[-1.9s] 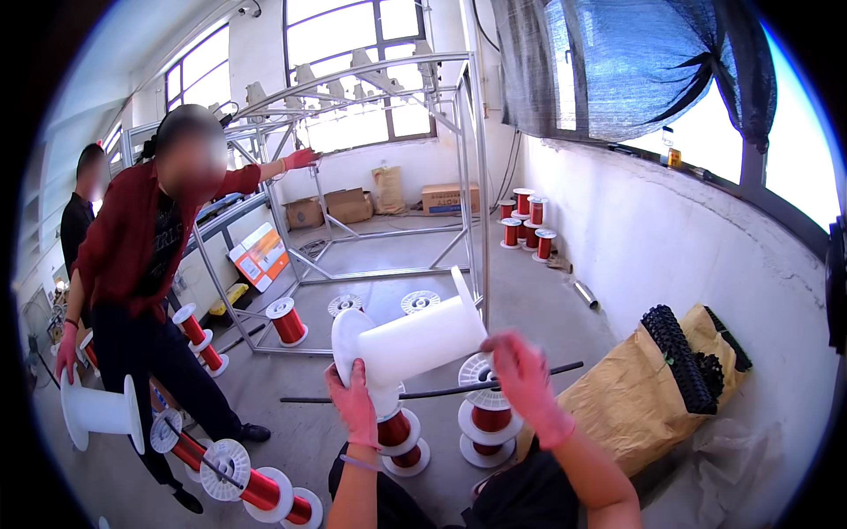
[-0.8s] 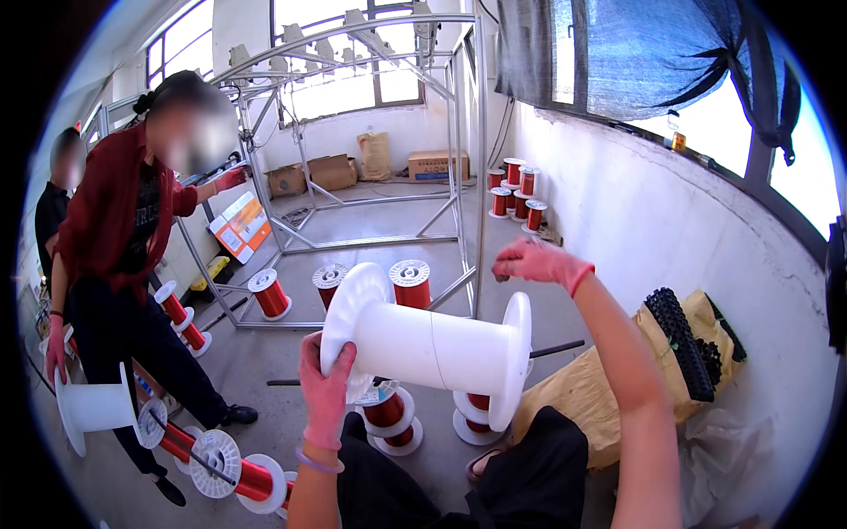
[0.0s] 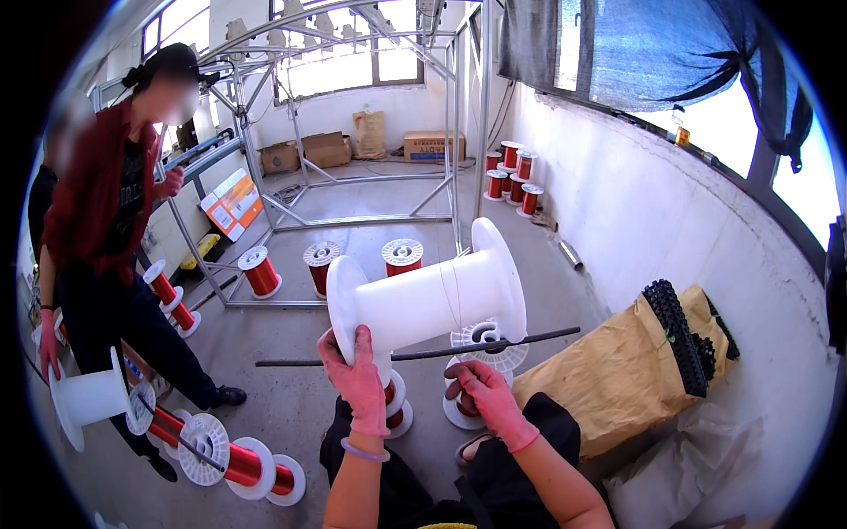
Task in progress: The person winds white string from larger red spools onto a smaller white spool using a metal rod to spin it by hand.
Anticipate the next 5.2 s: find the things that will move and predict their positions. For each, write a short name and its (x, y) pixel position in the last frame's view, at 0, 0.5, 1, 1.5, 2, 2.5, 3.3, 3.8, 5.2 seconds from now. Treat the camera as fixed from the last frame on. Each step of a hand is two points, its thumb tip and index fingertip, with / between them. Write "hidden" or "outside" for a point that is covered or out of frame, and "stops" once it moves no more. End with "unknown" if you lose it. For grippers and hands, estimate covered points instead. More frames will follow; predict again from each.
white plastic spool: (426, 304) (434, 311) (428, 329) (408, 360) (358, 334) (383, 319) (383, 318) (385, 320) (398, 327)
thin copper wire: (450, 294) (457, 306) (450, 330) (419, 362) (384, 329) (411, 310) (424, 309) (448, 306) (465, 309)
left hand: (361, 328)/(343, 328) (363, 331)/(347, 331) (345, 337)/(331, 328) (301, 361)/(281, 343) (284, 376)/(269, 373) (321, 353)/(301, 353) (322, 351)/(303, 350) (324, 350)/(303, 347) (330, 354)/(310, 355)
right hand: (462, 369)/(448, 374) (470, 344)/(464, 343) (464, 363)/(463, 341) (456, 366)/(453, 354) (415, 359)/(411, 355) (457, 366)/(445, 359) (493, 388)/(483, 380) (484, 396)/(479, 385) (479, 359)/(489, 351)

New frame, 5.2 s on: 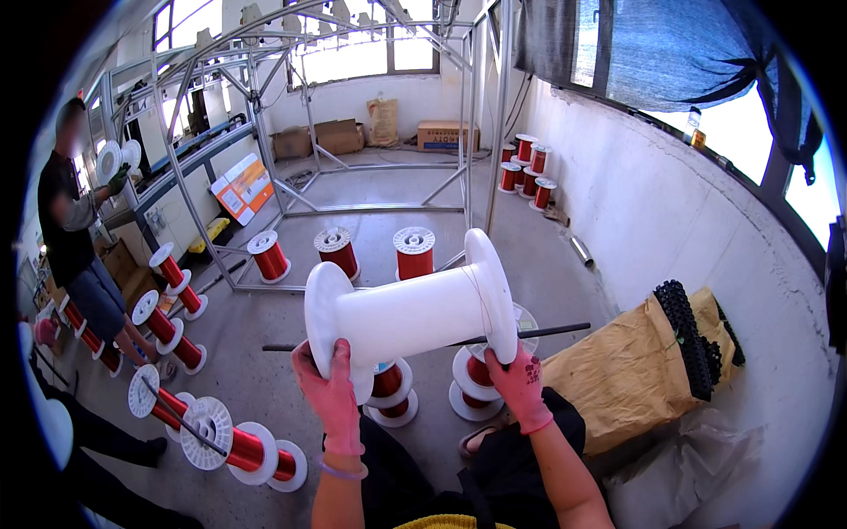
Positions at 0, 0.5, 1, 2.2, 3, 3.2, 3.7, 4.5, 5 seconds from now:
white plastic spool: (410, 315) (436, 310) (503, 303) (525, 296) (439, 306) (432, 309) (448, 320) (522, 356) (534, 385)
thin copper wire: (479, 299) (505, 294) (543, 281) hidden hidden hidden hidden (493, 365) (500, 391)
left hand: (341, 340)/(320, 341) (360, 341)/(335, 336) (397, 327)/(369, 316) (460, 347)/(419, 318) (521, 320)/(528, 318) (522, 323)/(528, 320) (523, 338)/(530, 330) (477, 305)/(486, 295) (485, 334)/(482, 334)
right hand: (490, 350)/(500, 343) (511, 344)/(522, 334) (548, 333)/(560, 327) (575, 301)/(588, 297) (536, 287)/(542, 284) (528, 288)/(539, 280) (533, 295)/(544, 289) (564, 334)/(582, 326) (577, 356)/(594, 345)

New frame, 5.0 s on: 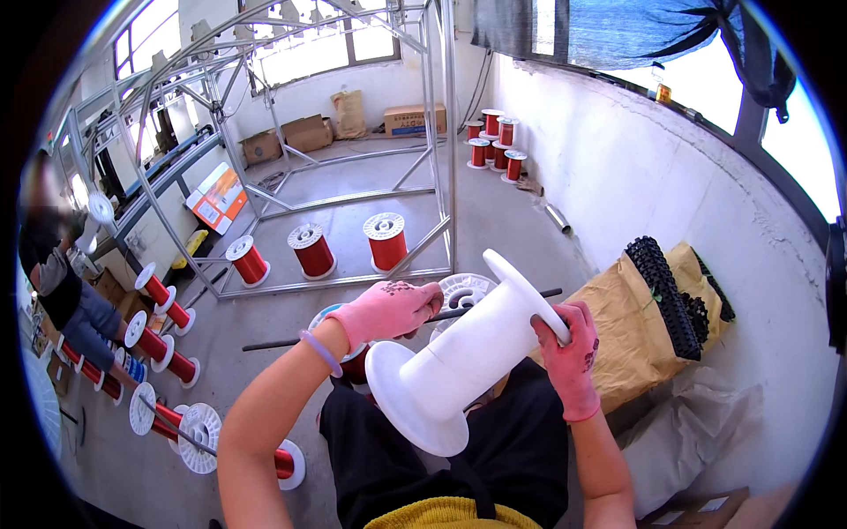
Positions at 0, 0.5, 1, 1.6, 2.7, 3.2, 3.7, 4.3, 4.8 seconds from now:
white plastic spool: (466, 354) (440, 369) (508, 335) (568, 259) (424, 372) (425, 412) (405, 432) stops
left hand: (434, 308)/(433, 309) (476, 308)/(464, 313) (315, 242)/(294, 240) (289, 286)/(266, 287) (307, 287)/(280, 291) (338, 319)/(320, 323) (355, 310)/(330, 310) (353, 273)/(329, 286) (369, 406)/(391, 410)
right hand: (534, 323)/(549, 309) (502, 318)/(475, 285) (572, 276)/(575, 249) (630, 231)/(640, 214) (446, 370)/(423, 357) (436, 432)/(424, 427) (382, 371)/(379, 332) (332, 369)/(325, 359) (431, 244)/(407, 253)

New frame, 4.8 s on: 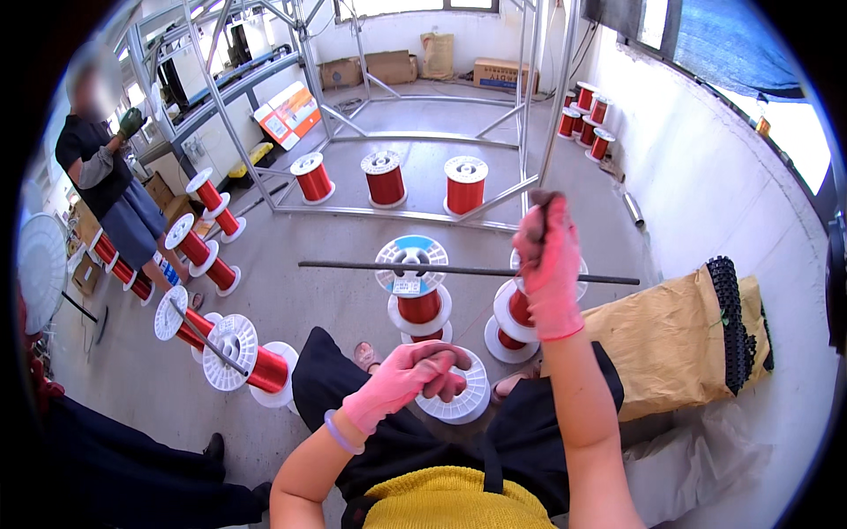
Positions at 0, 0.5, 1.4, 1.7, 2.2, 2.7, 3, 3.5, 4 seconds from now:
white plastic spool: (457, 389) (457, 389) (457, 389) (457, 389) (455, 377) (549, 314) (452, 241) (432, 302) (464, 310)
thin copper wire: hidden hidden hidden hidden (343, 350) (363, 339) (379, 330) (412, 310) (479, 304)
left hand: (450, 353)/(470, 362) (403, 372)/(414, 378) (393, 383)/(399, 393) (353, 366)/(363, 366) (341, 364)/(352, 368) (349, 326)/(354, 322) (395, 375)/(399, 370) (343, 303)/(343, 296) (373, 258)/(384, 254)
right hand: (559, 195)/(530, 197) (595, 204)/(576, 204) (551, 209)/(530, 216) (504, 303)/(498, 303) (448, 389)/(439, 378) (626, 304)/(632, 289) (548, 270)/(561, 248) (518, 316)/(519, 276) (596, 284)/(609, 228)

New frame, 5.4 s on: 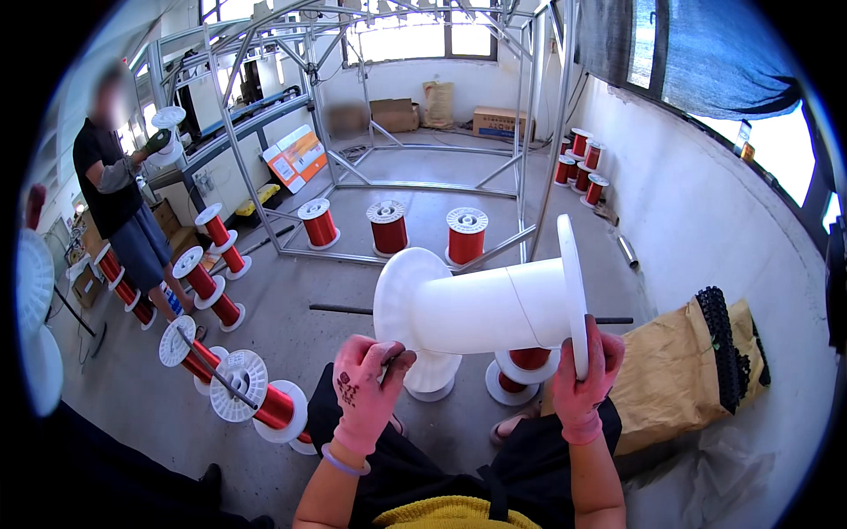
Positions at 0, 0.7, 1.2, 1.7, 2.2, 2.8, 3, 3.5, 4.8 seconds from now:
white plastic spool: (484, 309) (490, 320) (490, 334) (509, 334) (499, 336) (493, 347) (491, 342) (504, 319) (475, 279)
thin copper wire: (521, 304) (520, 319) (515, 338) (530, 349) (528, 362) (488, 348) (482, 341) (485, 316) (462, 277)
left hand: (403, 357)/(398, 349) (408, 336)/(401, 323) (411, 340)/(400, 341) (421, 349)/(403, 339) (412, 368)/(392, 351) (418, 379)/(398, 362) (419, 367)/(402, 359) (435, 330)/(420, 326) (416, 263)/(401, 265)
right hand: (570, 347)/(588, 318) (564, 368)/(579, 345) (550, 402)/(571, 388) (540, 259)/(553, 255) (499, 318)/(496, 319) (458, 226)/(453, 234) (461, 217)/(455, 227) (477, 226)/(470, 233) (468, 183)/(459, 192)

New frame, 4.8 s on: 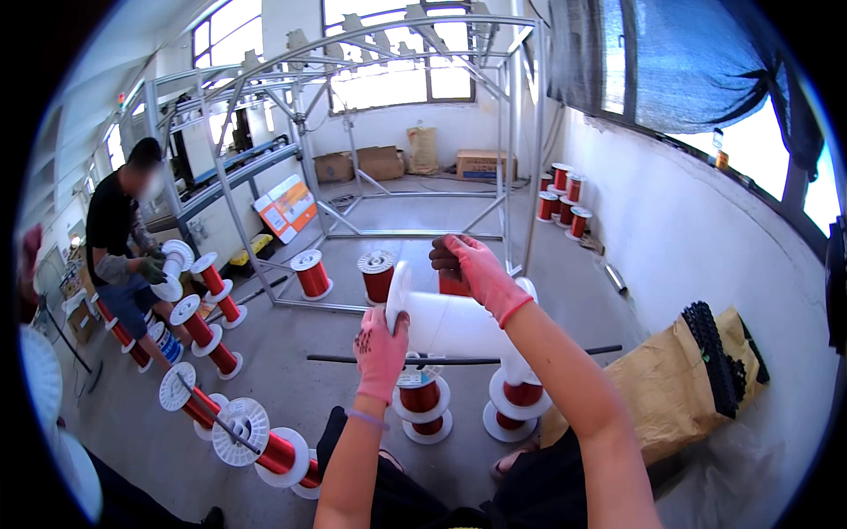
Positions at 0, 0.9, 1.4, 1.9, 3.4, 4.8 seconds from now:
white plastic spool: (457, 328) (392, 197) (418, 314) (416, 212) (460, 267) (436, 243)
thin copper wire: (446, 325) (386, 228) (390, 293) hidden (420, 284) hidden
left hand: (403, 314)/(389, 318) (344, 243)/(346, 245) (338, 288)/(336, 273) (374, 241)/(375, 247) (396, 286)/(398, 290) (380, 265)/(379, 273)
right hand: (446, 237)/(439, 246) (441, 262)/(436, 279) (437, 193)/(428, 213) (408, 228)/(390, 233) (421, 328)/(433, 329) (506, 305)/(527, 273)

